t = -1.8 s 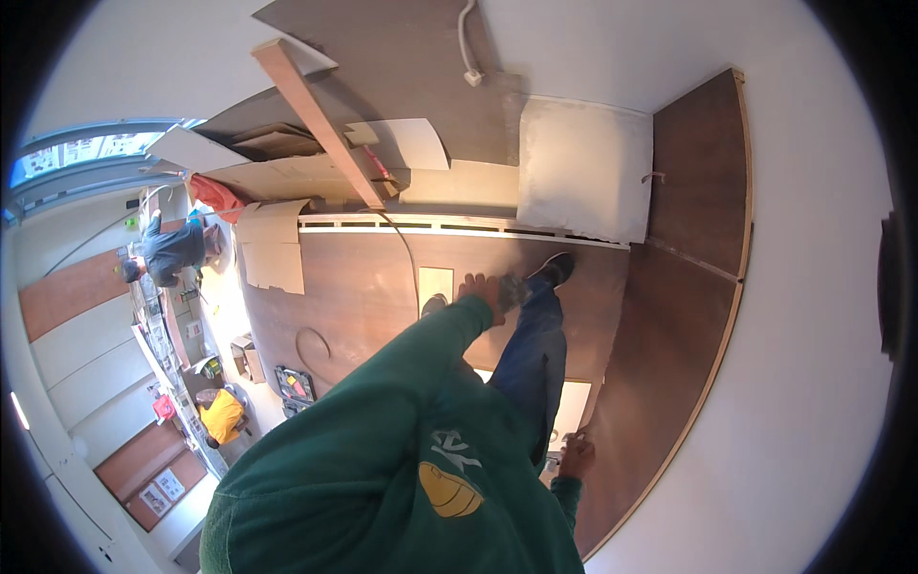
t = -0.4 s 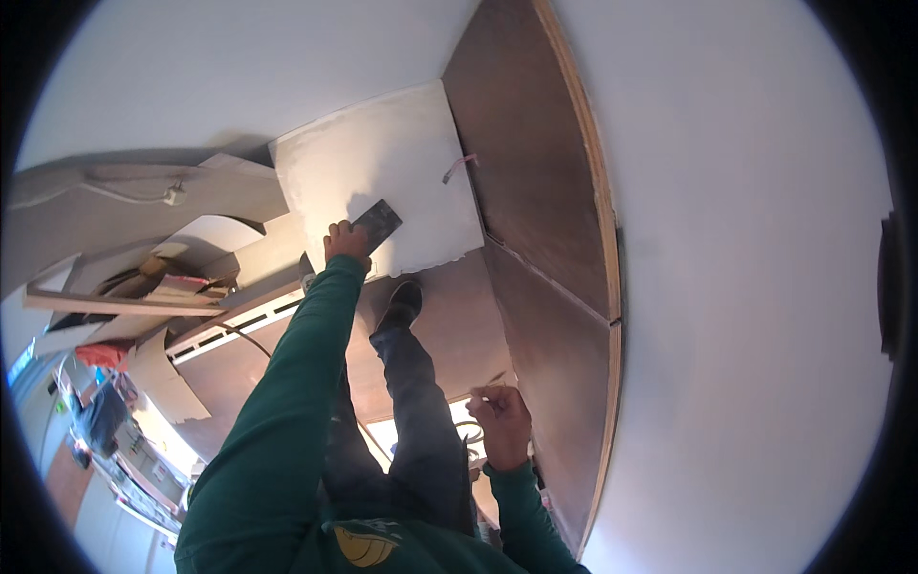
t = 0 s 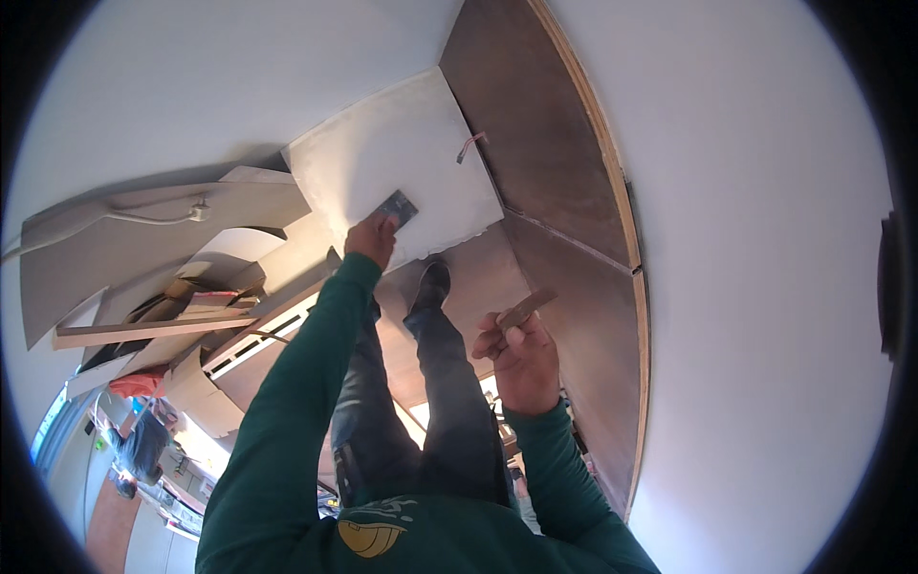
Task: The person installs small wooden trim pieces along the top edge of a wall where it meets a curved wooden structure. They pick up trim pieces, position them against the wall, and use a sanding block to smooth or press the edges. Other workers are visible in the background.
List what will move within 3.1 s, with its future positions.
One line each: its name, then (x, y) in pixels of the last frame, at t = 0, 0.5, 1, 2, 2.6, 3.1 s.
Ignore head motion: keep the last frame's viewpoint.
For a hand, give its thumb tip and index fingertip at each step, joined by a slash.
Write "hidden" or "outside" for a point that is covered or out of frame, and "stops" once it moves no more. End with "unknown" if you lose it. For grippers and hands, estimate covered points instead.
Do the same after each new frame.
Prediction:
dark gray sanding block: (392, 215) (379, 231) stops
small brown wooden trim strip: (525, 307) (447, 328) (77, 492) hidden hidden (240, 374)
left hand: (392, 232)/(390, 226) (418, 381)/(421, 335) unknown
right hand: (513, 332)/(499, 315) (462, 369)/(400, 330) (159, 548)/(128, 448) unknown

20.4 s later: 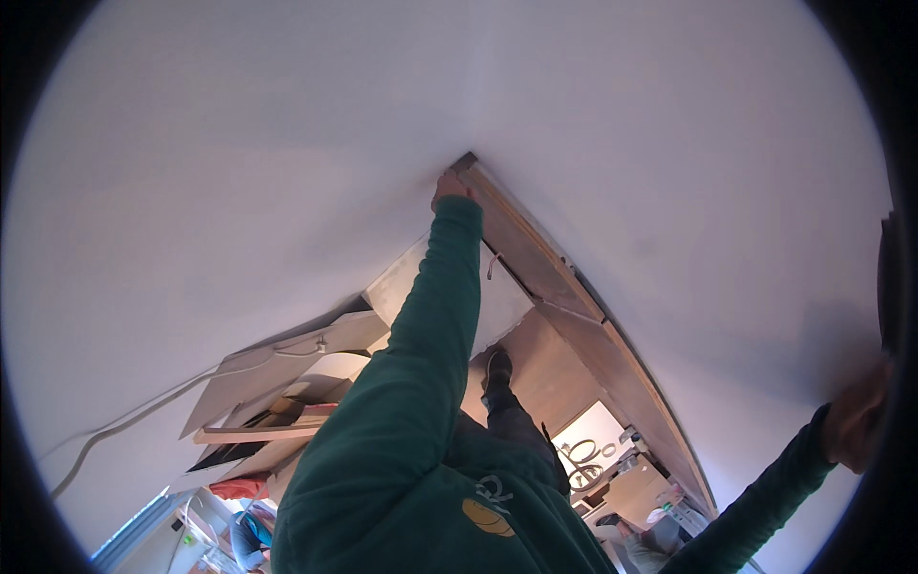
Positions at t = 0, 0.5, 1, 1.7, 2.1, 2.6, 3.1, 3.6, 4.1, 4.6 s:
small brown wooden trim strip: (462, 165) (458, 162) (499, 264) (513, 435) (618, 310) (366, 485) (353, 511) (347, 504) (344, 487) (364, 469)
left hand: (454, 171)/(454, 173) (453, 170)/(450, 169) (476, 293)/(476, 287) (477, 468)/(472, 424) (369, 438)/(360, 422) (372, 494)/(363, 490) (361, 517)/(345, 513) (361, 515)/(332, 510) (353, 495)/(332, 486) (354, 474)/(341, 453)

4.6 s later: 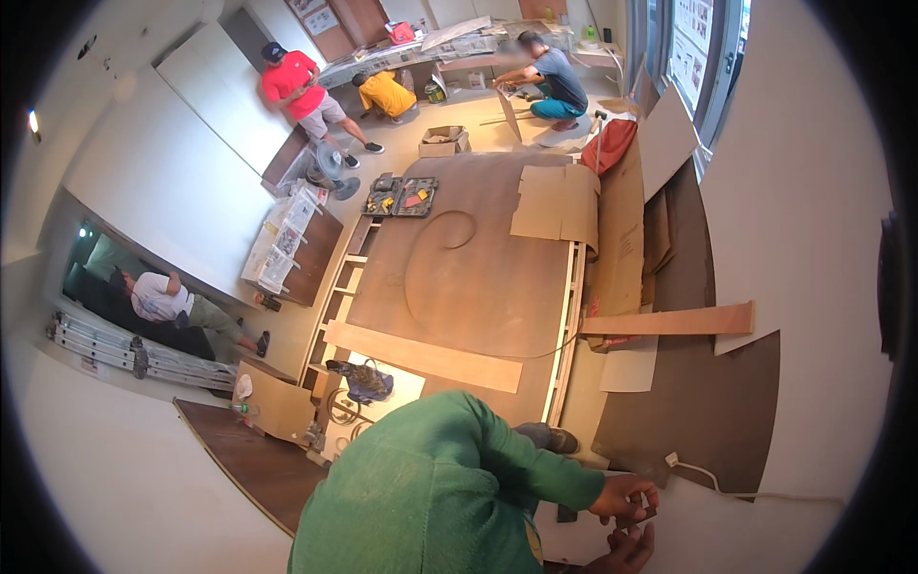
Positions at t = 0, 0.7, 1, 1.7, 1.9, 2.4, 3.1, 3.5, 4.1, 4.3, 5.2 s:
dark gray sanding block: (567, 511) (567, 511) (567, 511) (566, 501) (573, 508) outside outside outside outside outside (718, 564)
small brown wooden trim strip: (634, 521) (601, 492) (617, 495) (616, 477) (619, 482) (662, 553) outside outside outside (705, 573) (698, 563)
left hand: (641, 514)/(653, 504) (610, 496)/(618, 486) (620, 495)/(632, 490) (624, 476)/(628, 466) (628, 481)/(633, 474) (672, 555)/(682, 544) outside/(733, 564) outside outside (716, 572)/(734, 558) (707, 565)/(725, 552)
right hand: (643, 530)/(650, 525) (535, 547)/(533, 554) (521, 516)/(508, 519) (573, 483)/(538, 499) (575, 501)/(559, 493) outside/(627, 573) outside outside outside outside outside/(730, 568)

